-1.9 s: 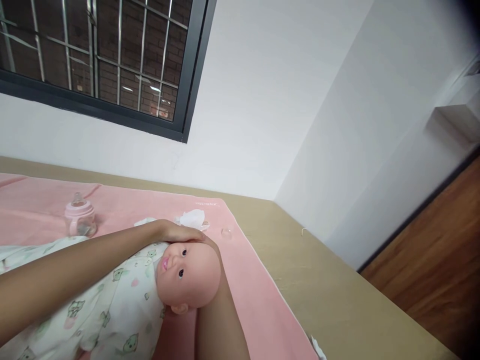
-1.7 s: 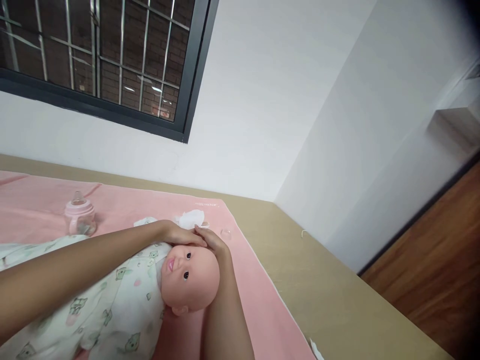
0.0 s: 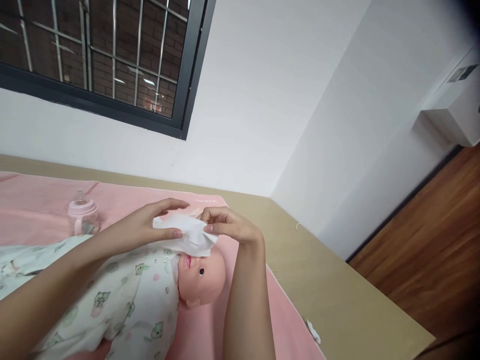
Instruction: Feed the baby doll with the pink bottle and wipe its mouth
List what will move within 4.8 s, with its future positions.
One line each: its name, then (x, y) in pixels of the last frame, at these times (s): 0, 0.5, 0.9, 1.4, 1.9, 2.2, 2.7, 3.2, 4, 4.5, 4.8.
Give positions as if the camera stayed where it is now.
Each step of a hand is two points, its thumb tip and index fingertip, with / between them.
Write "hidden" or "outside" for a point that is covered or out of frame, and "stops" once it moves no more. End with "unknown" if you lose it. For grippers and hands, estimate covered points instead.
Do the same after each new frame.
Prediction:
white tissue: (186, 235) (172, 252) (163, 263) (170, 281) (169, 275) (171, 270) (175, 264) (177, 259) (180, 264) (177, 257) (176, 261)
left hand: (184, 230)/(188, 207) (179, 250)/(173, 253) (179, 246)/(176, 247) (183, 263)/(174, 265) (179, 257)/(172, 258) (179, 253)/(173, 256) (179, 248)/(179, 254) (178, 242)/(179, 250) (173, 253)/(173, 263) (170, 246)/(174, 253) (177, 246)/(176, 253)
right hand: (204, 229)/(207, 229) (196, 235)/(195, 234) (210, 217)/(203, 217) (203, 226)/(199, 226) stops

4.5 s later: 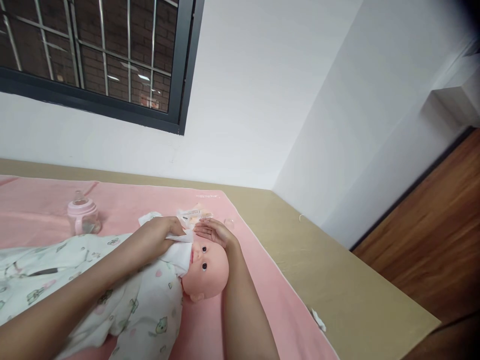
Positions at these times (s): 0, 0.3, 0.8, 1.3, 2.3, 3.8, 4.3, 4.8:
white tissue: (179, 253) (178, 257) (176, 277) (175, 279) hidden hidden (170, 234) (163, 213)
left hand: (172, 242)/(175, 249) (178, 242)/(178, 249) (178, 262)/(168, 263) (179, 258)/(171, 260) unknown
right hand: (204, 222)/(201, 221) (203, 222)/(201, 220) (203, 222)/(201, 220) (203, 222)/(200, 220) (202, 222)/(200, 221) (202, 221)/(200, 220) (203, 212)/(198, 206) (166, 211)/(171, 214)

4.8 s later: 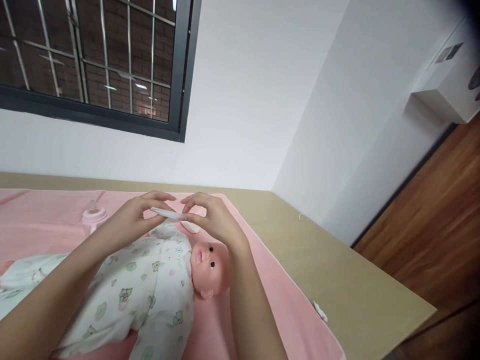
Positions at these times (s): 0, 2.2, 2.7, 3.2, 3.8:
white tissue: (174, 217) (201, 215) stops
pink baby bottle: (95, 216) (95, 216) (98, 220) (103, 210) (167, 214)
clear bottle cap: (232, 225) (232, 225) (230, 222) (234, 219) (193, 188)
left hand: (173, 213)/(177, 218) (75, 221)/(88, 202) (95, 223)/(99, 219) (109, 210)/(106, 200) (165, 223)/(178, 201)
right hand: (178, 215)/(182, 218) (230, 216)/(228, 213) (230, 226)/(237, 214) (228, 216)/(236, 211) (185, 195)/(195, 173)

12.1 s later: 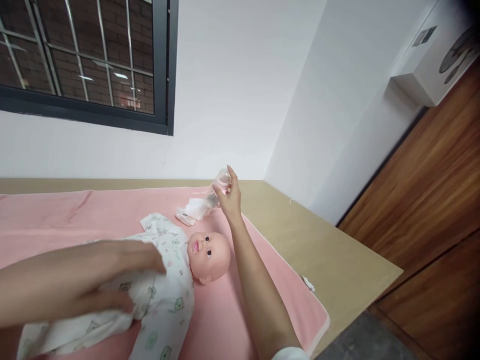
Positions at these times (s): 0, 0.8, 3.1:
pink baby bottle: (219, 190) (146, 212) (85, 221)
clear bottle cap: (223, 179) (153, 197) (224, 216)
left hand: (147, 276)/(162, 256) (155, 219)/(151, 210) (74, 227)/(82, 217)
right hand: (216, 186)/(227, 167) (146, 211)/(153, 181) (222, 212)/(229, 206)

